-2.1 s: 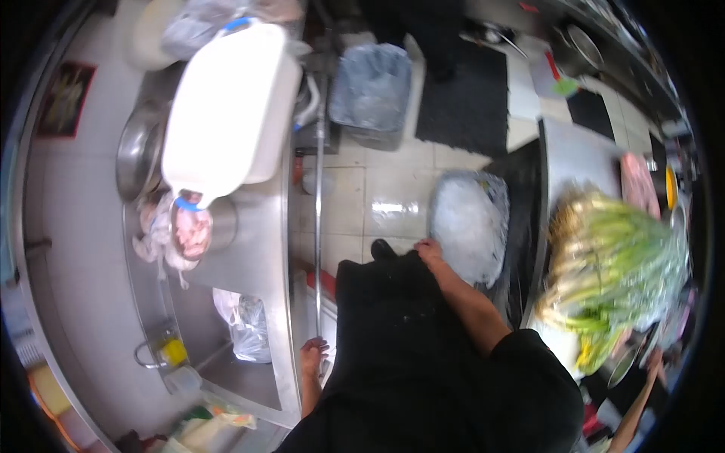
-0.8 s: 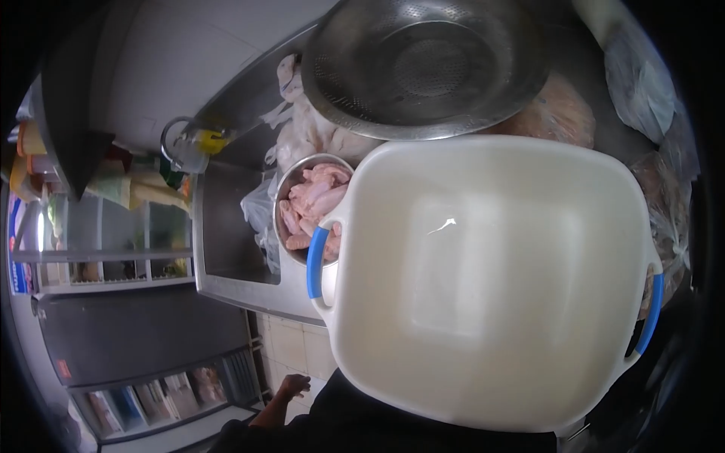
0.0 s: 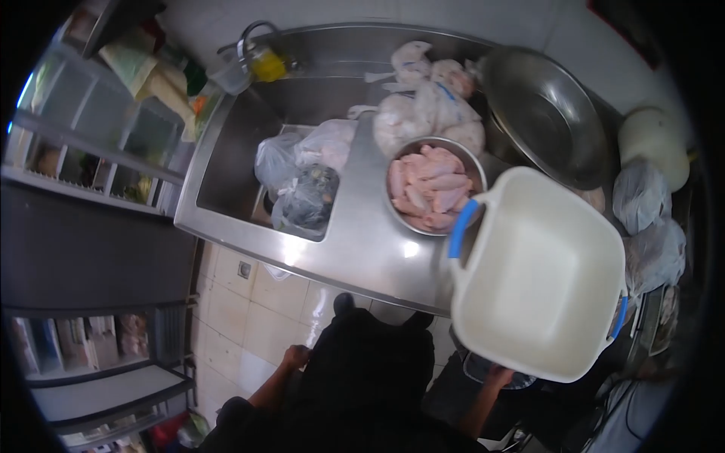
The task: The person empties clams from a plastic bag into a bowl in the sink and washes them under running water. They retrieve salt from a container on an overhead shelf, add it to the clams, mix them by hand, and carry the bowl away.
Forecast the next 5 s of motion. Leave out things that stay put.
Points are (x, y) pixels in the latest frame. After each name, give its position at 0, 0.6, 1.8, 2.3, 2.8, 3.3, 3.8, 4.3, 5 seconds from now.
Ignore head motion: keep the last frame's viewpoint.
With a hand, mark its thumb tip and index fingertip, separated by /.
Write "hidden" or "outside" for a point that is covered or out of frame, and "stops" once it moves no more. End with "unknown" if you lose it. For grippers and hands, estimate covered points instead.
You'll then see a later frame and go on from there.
stainless steel bowl: (498, 371) (256, 308) (250, 147) (279, 145) (257, 137) stops
translucent plastic clam bag: (308, 195) (308, 195) (308, 195) (308, 195) (308, 195) (302, 192) (311, 200) (266, 152) (284, 154)
glass refrigerator door: (102, 127) (102, 127) (102, 127) (102, 127) (136, 135) (135, 143) (125, 145) (144, 138) (144, 138)
left hand: (311, 351)/(309, 357) (223, 321)/(249, 328) (229, 187)/(236, 189) (264, 177)/(266, 182) (133, 144)/(108, 160) (121, 158)/(100, 174) (113, 182)/(106, 187) (214, 176)/(220, 176) (275, 163)/(271, 156)
right hand: (506, 360)/(505, 362) (296, 332)/(299, 328) (289, 160)/(297, 158) (303, 159)/(312, 159) (286, 187)/(298, 182) (303, 190)/(318, 196) (306, 199)/(320, 208) (269, 144)/(275, 151) (285, 166)/(292, 161)

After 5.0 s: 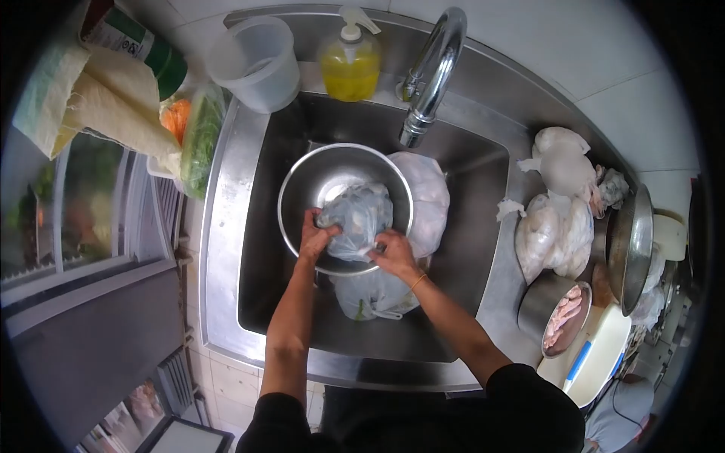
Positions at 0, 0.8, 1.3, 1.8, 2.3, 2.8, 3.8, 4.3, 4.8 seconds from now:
translucent plastic clam bag: (357, 221) (354, 238) (350, 240) (348, 236) (346, 217) (343, 217) (352, 236) (350, 248) (357, 240)
pile of clams: hidden (342, 206) (350, 207) (342, 205) (311, 215) (305, 215) (321, 215) stops
left hand: (337, 230)/(323, 213) (347, 228)/(325, 210) (338, 240)/(300, 217) (330, 238)/(314, 243) (322, 231)/(339, 232) (322, 225)/(340, 225) (325, 235)/(332, 243) (322, 240)/(322, 250) (367, 254)/(347, 229)
right hand: (369, 248)/(377, 239) (362, 234)/(367, 222) (387, 232)/(384, 226) (368, 210)/(375, 217) (357, 225)/(366, 217) (355, 209)/(368, 221) (366, 219)/(377, 226) (367, 236)/(378, 234) (356, 220)/(366, 218)

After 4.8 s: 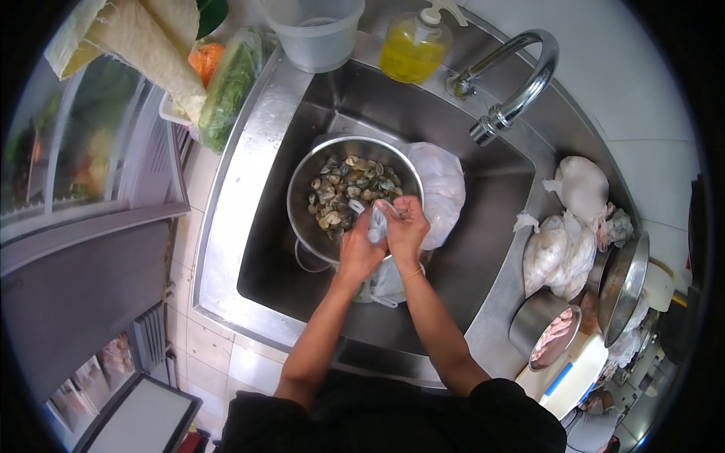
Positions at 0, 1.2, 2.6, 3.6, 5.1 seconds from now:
translucent plastic clam bag: (376, 222) (377, 214) (414, 230) (399, 235) (423, 390)
left hand: (387, 239)/(371, 209) (373, 238)/(365, 229) (419, 276)/(414, 267) (378, 232)/(368, 226) (368, 344)/(373, 331)
right hand: (382, 202)/(392, 202) (406, 192)/(393, 190) (394, 195)/(374, 192) (395, 213)/(381, 205) (431, 394)/(443, 388)

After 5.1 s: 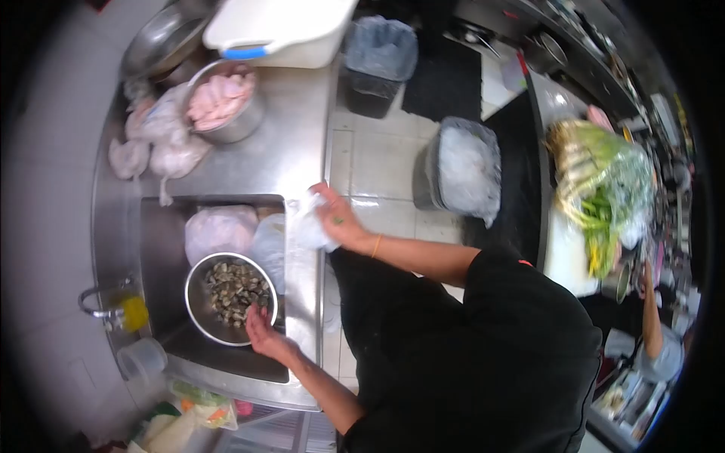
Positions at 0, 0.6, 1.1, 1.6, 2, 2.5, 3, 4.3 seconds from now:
left hand: (252, 316)/(251, 308) (269, 353)/(271, 349) (282, 383)/(282, 378) unknown
right hand: (317, 209)/(309, 195) (469, 147)/(474, 141) (91, 184)/(86, 169) unknown

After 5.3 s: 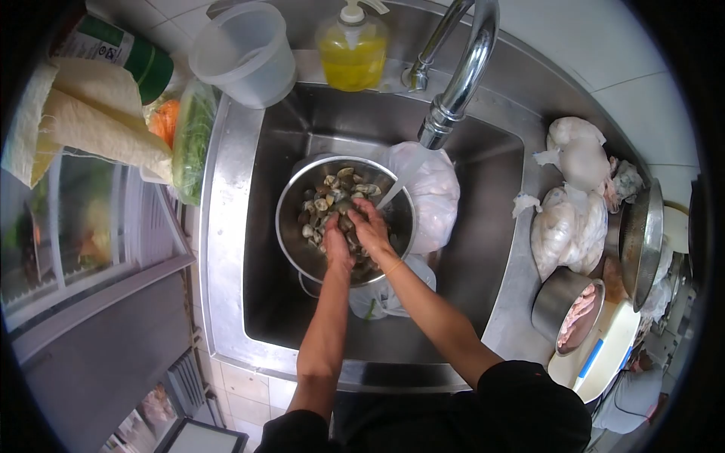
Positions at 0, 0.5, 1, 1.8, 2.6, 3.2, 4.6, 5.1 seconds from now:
left hand: (333, 213)/(340, 210) (317, 206)/(324, 209) (333, 209)/(342, 201) (323, 199)/(340, 200) (315, 239)/(337, 232) (331, 204)/(335, 198) (318, 242)/(340, 238) (324, 217)/(341, 207)
right hand: (350, 212)/(358, 201) (362, 199)/(377, 194) (344, 205)/(354, 188) (350, 194)/(358, 193) (335, 208)/(351, 188) (354, 206)/(363, 195) (335, 204)/(349, 185) (347, 205)/(358, 199)

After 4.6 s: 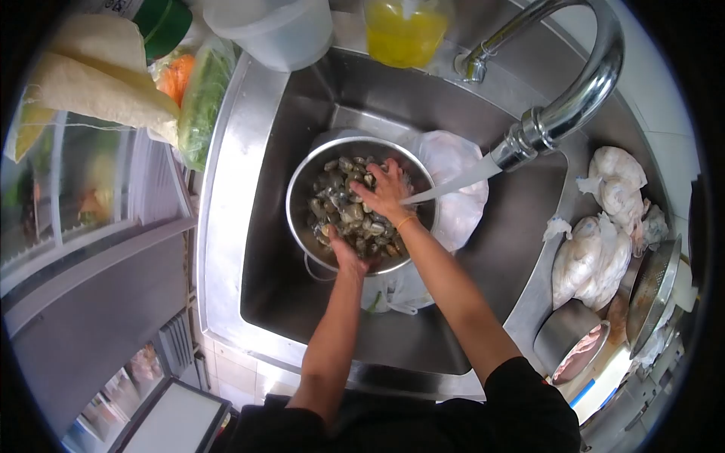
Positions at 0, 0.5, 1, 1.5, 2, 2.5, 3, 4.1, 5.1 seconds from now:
left hand: (331, 225)/(354, 223) (341, 199)/(360, 190) (331, 185)/(322, 182) (340, 194)/(361, 190) (333, 238)/(356, 229) (346, 194)/(365, 188) (339, 183)/(324, 173) (326, 229)/(349, 217) (314, 221)/(293, 220)
right hand: (355, 187)/(373, 169) (369, 191)/(380, 185) (395, 204)/(409, 207) (370, 187)/(376, 183) (355, 182)/(370, 159) (382, 192)/(386, 188) (398, 219)/(403, 217) (352, 176)/(369, 160) (421, 192)/(430, 177)

